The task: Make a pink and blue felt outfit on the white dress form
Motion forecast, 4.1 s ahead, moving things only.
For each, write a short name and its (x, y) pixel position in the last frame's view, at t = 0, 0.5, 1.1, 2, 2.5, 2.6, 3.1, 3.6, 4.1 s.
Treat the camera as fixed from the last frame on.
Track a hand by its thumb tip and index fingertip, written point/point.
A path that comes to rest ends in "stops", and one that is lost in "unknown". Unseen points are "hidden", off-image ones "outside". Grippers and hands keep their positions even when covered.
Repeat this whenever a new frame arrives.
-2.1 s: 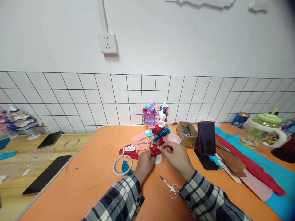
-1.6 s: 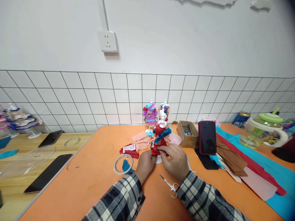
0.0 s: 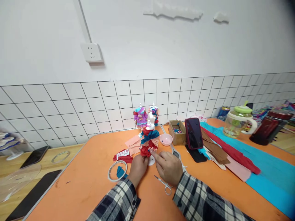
dress form in red and teal outfit: (149, 140) (149, 140) (151, 140) (150, 140) (142, 140) (142, 140) (142, 140) (140, 141) (144, 142)
left hand: (147, 157)/(148, 160) (147, 157)/(149, 160) (148, 157)/(151, 160) (148, 158)/(151, 159) (144, 154)/(146, 155) (146, 155)/(146, 153) (142, 154)/(144, 151) (142, 155)/(145, 153) (144, 157)/(148, 157)
right hand: (157, 159)/(151, 151) (160, 160)/(151, 152) (154, 153)/(151, 147) (150, 153)/(150, 148) (154, 194)/(151, 192) (155, 192)/(151, 189) (157, 190)/(152, 187) (158, 190)/(152, 188) (159, 177)/(154, 177)

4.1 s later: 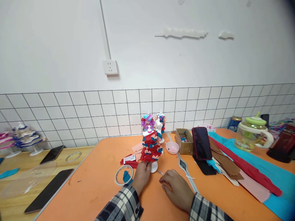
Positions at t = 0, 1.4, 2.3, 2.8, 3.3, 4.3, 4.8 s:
dress form in red and teal outfit: (151, 147) (123, 131) (125, 131) stops
bare white dress form: (159, 127) (159, 127) (159, 127) (159, 127) (158, 131) (147, 144) (160, 137)
left hand: (150, 163)/(154, 163) (121, 146)/(122, 147) (127, 143)/(127, 143) (127, 144)/(128, 143) (114, 151)/(116, 150) (128, 177)/(131, 179) (133, 184)/(128, 179)
right hand: (165, 186)/(160, 185) (167, 190)/(160, 185) (165, 186)/(158, 184) (165, 187)/(157, 184) (160, 160)/(157, 153) (145, 181)/(145, 170) (156, 166)/(157, 161)

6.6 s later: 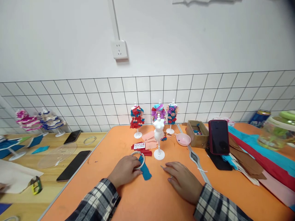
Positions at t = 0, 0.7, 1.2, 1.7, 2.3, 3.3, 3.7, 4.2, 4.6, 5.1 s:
white tape roll: (138, 161) (135, 159) (132, 157) (133, 156) (132, 156) (132, 155) (128, 153) stops
small red felt piece: (145, 152) (140, 150) (144, 160) (141, 172) (127, 154) stops
small blue felt piece: (146, 171) (146, 171) (146, 171) (146, 171) (137, 158) (130, 152) stops
small pink felt piece: (151, 145) (151, 145) (151, 145) (151, 145) (151, 144) (142, 144) (137, 153) (137, 155) (134, 155) (137, 157)
left hand: (141, 171)/(138, 171) (136, 167)/(137, 168) (135, 163)/(136, 164) (134, 163)/(135, 165) (131, 166)/(134, 167) (135, 165)/(137, 164) (136, 160)/(138, 161) (135, 156)/(138, 155) (130, 153)/(134, 153) (137, 168)/(140, 167)
right hand: (171, 179)/(164, 171) (146, 166)/(141, 153) (148, 158)/(143, 156) (150, 162)/(145, 159) (146, 153)/(142, 146) (143, 147)/(139, 143) (137, 152)/(138, 147) (139, 152)/(137, 152) (143, 154)/(139, 149) (150, 146)/(147, 145)

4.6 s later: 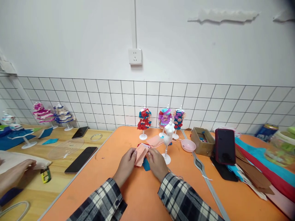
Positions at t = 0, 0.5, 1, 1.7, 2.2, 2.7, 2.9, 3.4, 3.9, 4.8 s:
small silver scissors: (179, 173) (179, 173) (179, 173) (179, 173) (179, 173) (179, 173) (179, 173) (181, 175) (180, 177) (184, 199)
long pink felt strip: (155, 141) (158, 143) (149, 147) (156, 163) (168, 178) (175, 193) (159, 178) (157, 179) (156, 174) (157, 195)
left hand: (138, 152)/(141, 153) (143, 167)/(145, 166) (143, 160)/(141, 147) (144, 170)/(151, 163) (141, 181)/(143, 178) unknown
right hand: (150, 154)/(146, 149) (156, 148)/(153, 147) (147, 152)/(142, 151) (178, 164)/(173, 163) (195, 162)/(192, 162) (184, 166)/(181, 167) (186, 165)/(182, 166) (188, 182)/(182, 177) (193, 187)/(183, 183) (184, 220)/(181, 210)

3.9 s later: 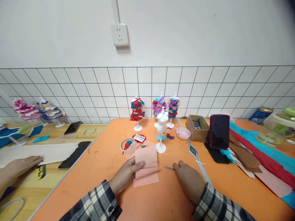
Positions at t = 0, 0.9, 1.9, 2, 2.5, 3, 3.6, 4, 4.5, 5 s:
small silver scissors: (171, 168) (172, 191) (169, 197) (169, 197) (159, 181) (162, 186) (164, 193) (163, 183) (162, 189) (158, 196)
long pink felt strip: (146, 166) (147, 187) (146, 198) (146, 198) (142, 184) (144, 189) (143, 195) (146, 185) (147, 186) (143, 196)
left hand: (145, 163)/(149, 156) (149, 182)/(152, 159) (155, 189)/(159, 169) (155, 186)/(158, 167) (148, 176)/(150, 160) (151, 179)/(152, 165) (140, 194)/(145, 151) (142, 179)/(146, 163) (143, 176)/(149, 169) (145, 179)/(149, 166)
right hand: (185, 173)/(176, 170) (175, 207)/(173, 196) (177, 219)/(175, 212) (176, 217)/(173, 208) (167, 194)/(168, 192) (169, 200)/(169, 195) (175, 207)/(171, 203) (178, 198)/(168, 194) (175, 199)/(167, 198) (175, 206)/(166, 207)

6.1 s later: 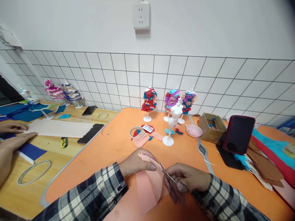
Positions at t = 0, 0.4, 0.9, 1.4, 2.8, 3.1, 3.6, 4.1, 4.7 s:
small silver scissors: (170, 178) (170, 178) (170, 180) (170, 180) (161, 177) (164, 178) (163, 175) (164, 176) (165, 177)
left hand: (156, 170)/(157, 164) (156, 170)/(157, 166) (157, 171)/(156, 170) (157, 173)/(159, 168) (155, 165)/(155, 163) (158, 169)/(156, 168) (157, 166)/(155, 163) (156, 166)/(155, 163) (159, 172)/(156, 171)
right hand: (178, 189)/(171, 192) (178, 189)/(172, 192) (177, 191)/(172, 197) (176, 191)/(172, 195) (167, 193)/(163, 190) (171, 190)/(163, 192) (170, 188)/(161, 189) (168, 187)/(165, 188) (171, 186)/(164, 191)

